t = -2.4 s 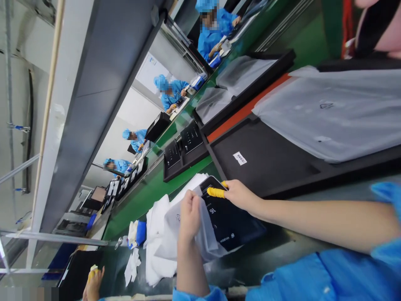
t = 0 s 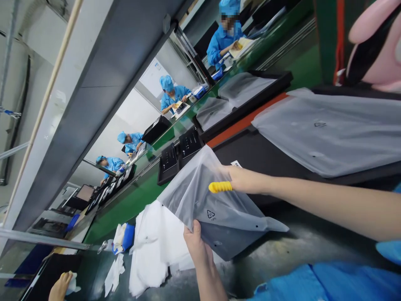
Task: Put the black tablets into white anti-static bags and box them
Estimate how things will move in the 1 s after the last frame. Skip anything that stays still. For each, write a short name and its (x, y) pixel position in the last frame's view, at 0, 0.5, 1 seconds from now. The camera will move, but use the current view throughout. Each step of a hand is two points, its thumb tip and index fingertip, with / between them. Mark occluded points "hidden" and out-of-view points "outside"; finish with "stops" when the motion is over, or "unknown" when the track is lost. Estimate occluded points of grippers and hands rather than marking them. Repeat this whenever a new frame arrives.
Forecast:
left hand: (75, 263)/(78, 267) (74, 272)/(78, 273) (145, 228)/(144, 211)
right hand: (211, 183)/(205, 176) (213, 192)/(211, 192) (223, 163)/(214, 163)

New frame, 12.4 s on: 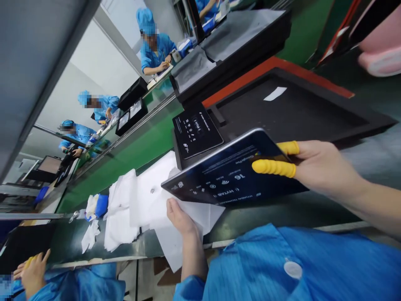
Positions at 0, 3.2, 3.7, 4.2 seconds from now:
black tablet: (235, 174) (237, 124) (276, 113) (276, 113)
translucent white anti-static bag: (185, 230) (234, 119) (276, 111) (276, 111)
left hand: (180, 199)/(188, 210) (219, 119)/(215, 121) (250, 129)/(229, 112) unknown
right hand: (261, 177)/(266, 170) (203, 257)/(218, 244) unknown

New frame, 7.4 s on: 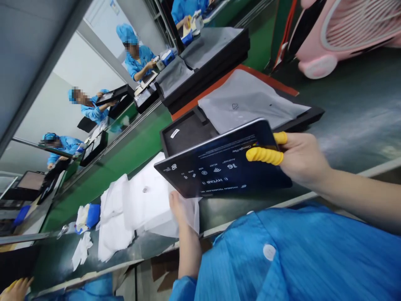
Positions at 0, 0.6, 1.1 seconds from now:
black tablet: (226, 166) (209, 183) (198, 172)
right hand: (248, 161)/(250, 153) (215, 174)/(219, 170) (204, 165)/(210, 162)

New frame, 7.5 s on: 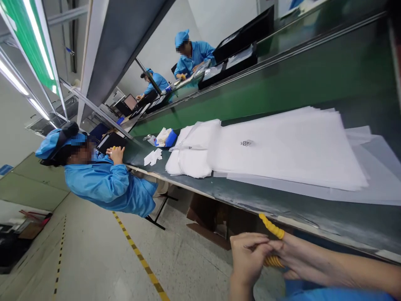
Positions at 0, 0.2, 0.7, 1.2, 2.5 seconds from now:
left hand: (271, 245)/(274, 241) (255, 235)/(258, 235) (265, 239)/(264, 233) (255, 234)/(252, 231) unknown
right hand: (263, 238)/(264, 260) (258, 226)/(245, 248) (263, 220)/(245, 242) (260, 223)/(243, 240) (271, 244)/(253, 241)

